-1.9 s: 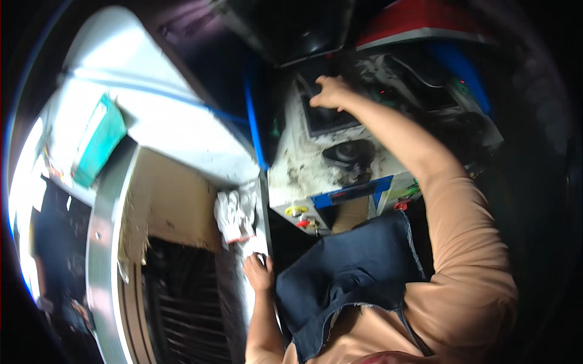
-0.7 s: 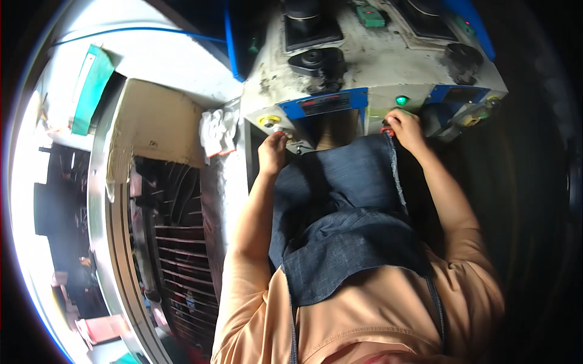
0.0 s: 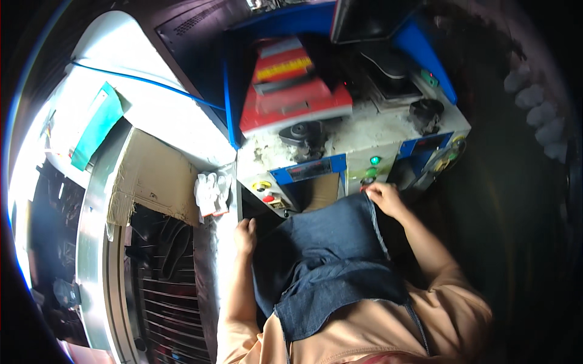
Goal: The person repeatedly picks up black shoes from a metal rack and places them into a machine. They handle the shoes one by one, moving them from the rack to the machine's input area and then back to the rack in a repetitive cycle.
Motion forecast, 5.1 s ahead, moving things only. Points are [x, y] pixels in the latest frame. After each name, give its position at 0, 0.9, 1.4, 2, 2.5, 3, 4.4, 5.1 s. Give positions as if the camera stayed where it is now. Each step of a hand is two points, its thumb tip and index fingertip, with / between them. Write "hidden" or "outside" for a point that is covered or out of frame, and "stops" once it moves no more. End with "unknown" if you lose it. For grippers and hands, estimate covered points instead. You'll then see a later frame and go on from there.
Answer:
black ankle boot: [385, 66] [381, 65] [390, 57] [311, 158] [202, 315] outside hidden hidden
left hand: [254, 219]/[251, 227] [239, 239]/[237, 246] [239, 239]/[237, 245] [306, 225]/[301, 190] [197, 325]/[197, 321] outside [230, 267]/[227, 270] [230, 267]/[226, 269]
right hand: [369, 191]/[370, 191] [387, 78]/[393, 58] [398, 53]/[401, 46] [389, 155]/[364, 150] [285, 214]/[278, 218] [281, 221]/[281, 226] [342, 204]/[329, 198] [342, 207]/[329, 200]

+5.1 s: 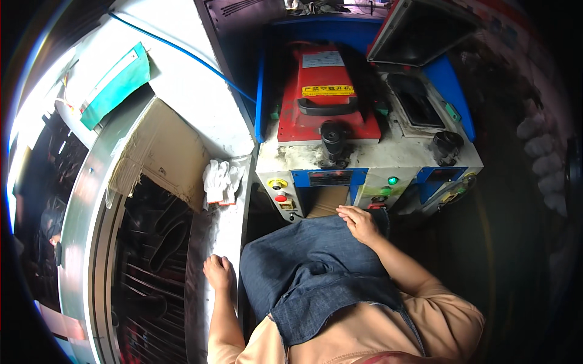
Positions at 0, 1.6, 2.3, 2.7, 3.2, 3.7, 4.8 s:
black ankle boot: hidden hidden [185, 325] [235, 286] [292, 253] [402, 187] [414, 91]
left hand: [224, 259]/[219, 261] [139, 293]/[133, 307] [160, 326]/[165, 308] [212, 277]/[229, 260] [244, 241]/[262, 227] [355, 113]/[375, 115] [236, 233]/[229, 234]
right hand: [349, 219]/[339, 210] [347, 210]/[335, 203] [280, 249]/[260, 226] [267, 246]/[226, 240] [343, 272]/[336, 232] [429, 234]/[413, 203] [419, 98]/[421, 85]

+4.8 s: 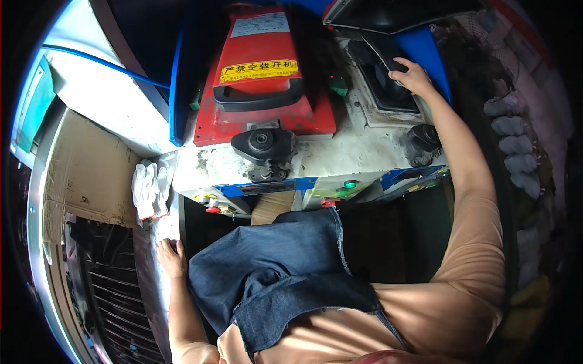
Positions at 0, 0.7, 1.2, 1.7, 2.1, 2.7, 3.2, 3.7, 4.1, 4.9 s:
black ankle boot: hidden [258, 61] [258, 61] [258, 61] [258, 61] [258, 61] [273, 58] [233, 119] [148, 295] outside
black ankle boot: [386, 66] [386, 66] [407, 80] [407, 80] hidden hidden hidden hidden hidden hidden
left hand: [179, 243]/[172, 245] [180, 239]/[173, 241] [280, 215]/[280, 211] [345, 206]/[343, 193] [259, 223]/[257, 221] [175, 240]/[171, 243] [178, 242]/[175, 245] [182, 240]/[187, 224] [155, 311]/[158, 297] outside
right hand: [391, 74]/[395, 57] [387, 75]/[396, 55] [452, 179]/[448, 182] [425, 181]/[426, 185] [400, 219]/[397, 219] [272, 95]/[281, 69] [265, 59]/[277, 39] [290, 114]/[266, 111] [187, 318]/[158, 258] [223, 264]/[217, 252]

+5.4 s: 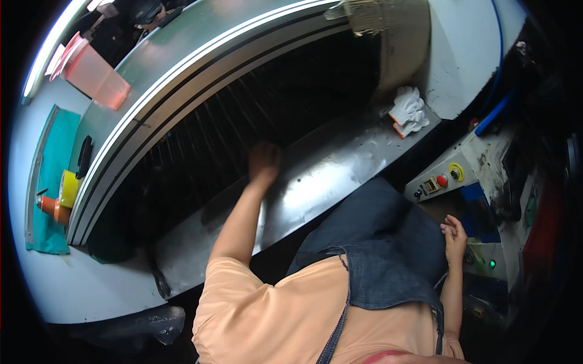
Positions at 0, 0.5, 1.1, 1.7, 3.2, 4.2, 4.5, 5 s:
left hand: [277, 152]/[272, 148] [327, 159]/[321, 156] [324, 155]/[317, 153] [325, 156]/[318, 154] [325, 156]/[317, 154] [334, 160]/[327, 157] [334, 158]/[328, 155] [220, 118]/[206, 125]
right hand: [446, 227]/[448, 217] [452, 242]/[453, 233] [449, 242]/[453, 234] [449, 243]/[454, 234] [450, 244]/[453, 235] [455, 244]/[456, 233] [456, 245]/[457, 231] [455, 238]/[457, 228]

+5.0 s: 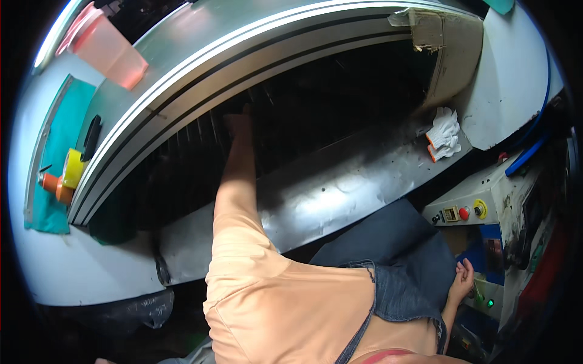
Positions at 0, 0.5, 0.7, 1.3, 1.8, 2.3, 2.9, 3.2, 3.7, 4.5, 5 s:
black ankle boot: hidden hidden [234, 127] [405, 246] [472, 254] [536, 262] [544, 202] [545, 202] [542, 201] [540, 194] hidden
left hand: [246, 106]/[229, 112] [231, 95]/[226, 103] [220, 116]/[233, 113] [419, 209]/[437, 218] [496, 199]/[499, 216] [463, 187]/[457, 180] [414, 179]/[412, 171] [415, 180]/[413, 171] [417, 180]/[415, 171] [454, 210]/[449, 208] [414, 171]/[406, 167]
right hand: [462, 269]/[466, 259] [459, 267]/[462, 258] [451, 264]/[457, 252] [443, 275]/[473, 240] [438, 312]/[475, 286] [527, 303]/[529, 285] [539, 200]/[549, 201] [539, 199]/[549, 201] [538, 198]/[552, 201] [471, 293]/[470, 293] [504, 319]/[507, 314]

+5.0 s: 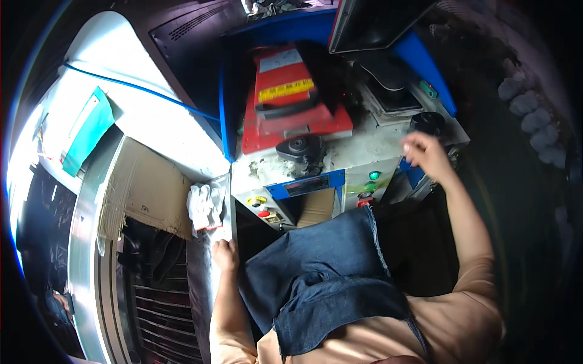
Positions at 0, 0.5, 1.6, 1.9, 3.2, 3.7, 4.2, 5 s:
black ankle boot: [384, 76] [381, 74] [258, 229] [203, 308] hidden hidden hidden hidden
left hand: [233, 240]/[229, 245] [235, 245]/[231, 249] [262, 256]/[264, 232] [201, 324]/[203, 316] [189, 327]/[185, 327] [236, 270]/[233, 273] stops
right hand: [404, 149]/[400, 145] [386, 93]/[392, 67] [309, 236]/[295, 200] [272, 269]/[259, 249] [335, 205]/[325, 201] [342, 212]/[331, 206] [352, 211]/[338, 204] [356, 211]/[342, 204]

